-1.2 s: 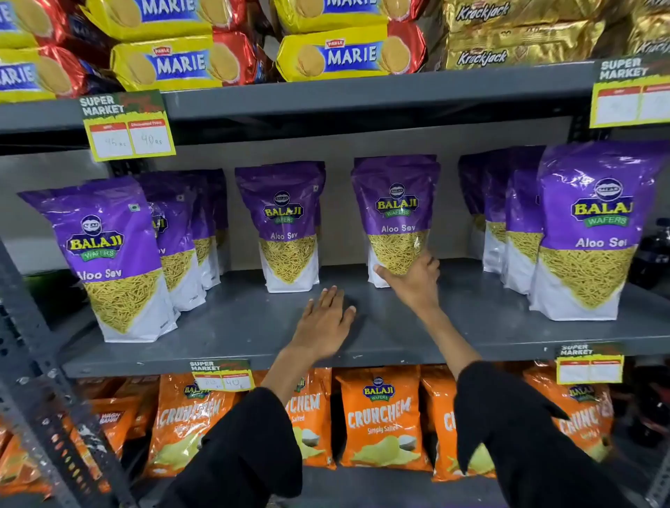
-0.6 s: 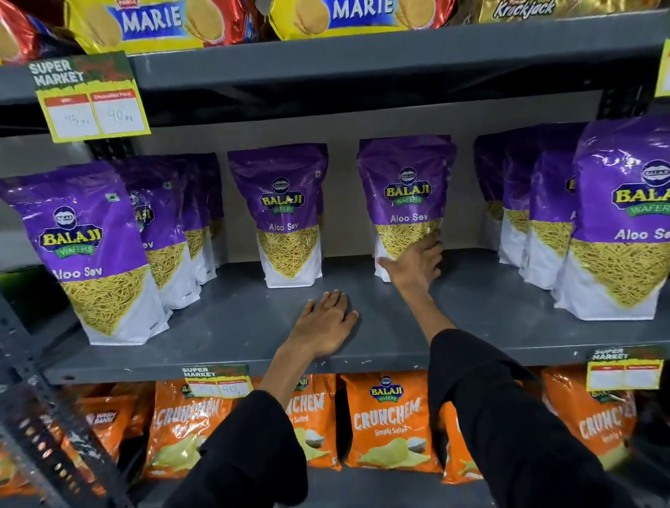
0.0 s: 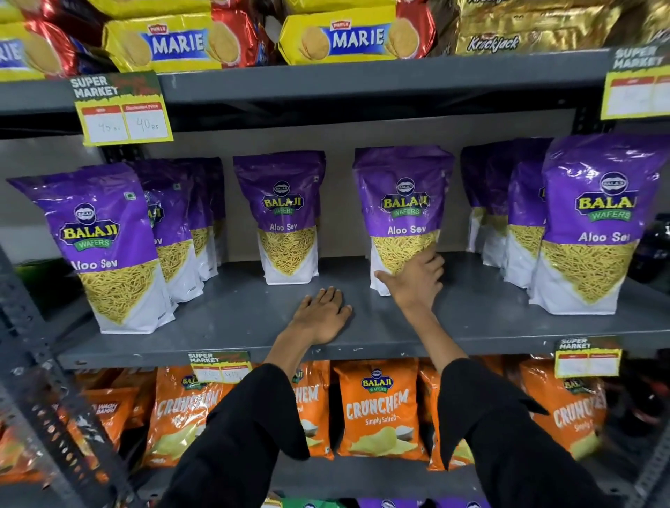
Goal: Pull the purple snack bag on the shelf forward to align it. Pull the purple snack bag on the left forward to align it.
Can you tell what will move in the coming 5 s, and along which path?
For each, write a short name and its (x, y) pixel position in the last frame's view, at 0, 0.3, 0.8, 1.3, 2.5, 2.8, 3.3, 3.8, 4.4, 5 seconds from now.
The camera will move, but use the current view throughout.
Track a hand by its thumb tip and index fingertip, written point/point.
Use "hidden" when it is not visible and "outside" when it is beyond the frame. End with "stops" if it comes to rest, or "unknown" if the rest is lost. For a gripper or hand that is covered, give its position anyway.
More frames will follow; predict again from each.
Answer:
purple Balaji Aloo Sev bag: (404, 223) (413, 230) (426, 238) (429, 240) (419, 234) (422, 233) (422, 233) (425, 234) stops
left hand: (348, 305)/(338, 287) (348, 305)/(337, 288) (348, 307)/(338, 295) (349, 308)/(340, 305) (348, 309)/(340, 293) (349, 309)/(340, 297) (348, 309)/(339, 292) (348, 309)/(339, 292) (348, 308)/(339, 291) (277, 308)/(270, 291)
right hand: (374, 275)/(435, 249) (379, 288)/(447, 260) (390, 303)/(461, 273) (393, 308)/(468, 277) (391, 293)/(455, 266) (394, 292)/(457, 268) (396, 292)/(458, 268) (399, 294)/(461, 271) (398, 295)/(463, 269) (314, 296)/(342, 270)

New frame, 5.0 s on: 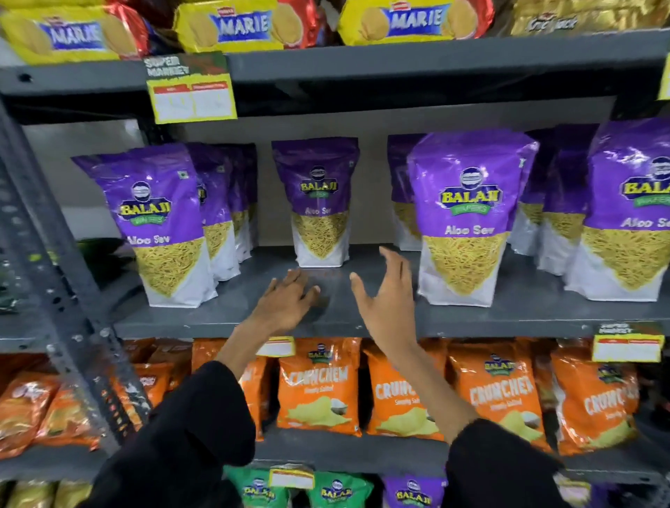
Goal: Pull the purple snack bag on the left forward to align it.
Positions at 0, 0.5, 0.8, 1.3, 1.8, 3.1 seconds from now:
purple Balaji Aloo Sev bag: (318, 202) (315, 202) (317, 201) (314, 204) (311, 214) (309, 222)
left hand: (316, 287)/(307, 271) (269, 285)/(265, 269) (269, 289)/(267, 274) (269, 289)/(267, 274) (267, 288)/(266, 274) (267, 293)/(267, 286)
right hand: (356, 274)/(383, 250) (286, 244)/(343, 233) (290, 247)/(348, 230) (288, 252)/(344, 234) (282, 269)/(348, 245) (278, 278)/(348, 254)

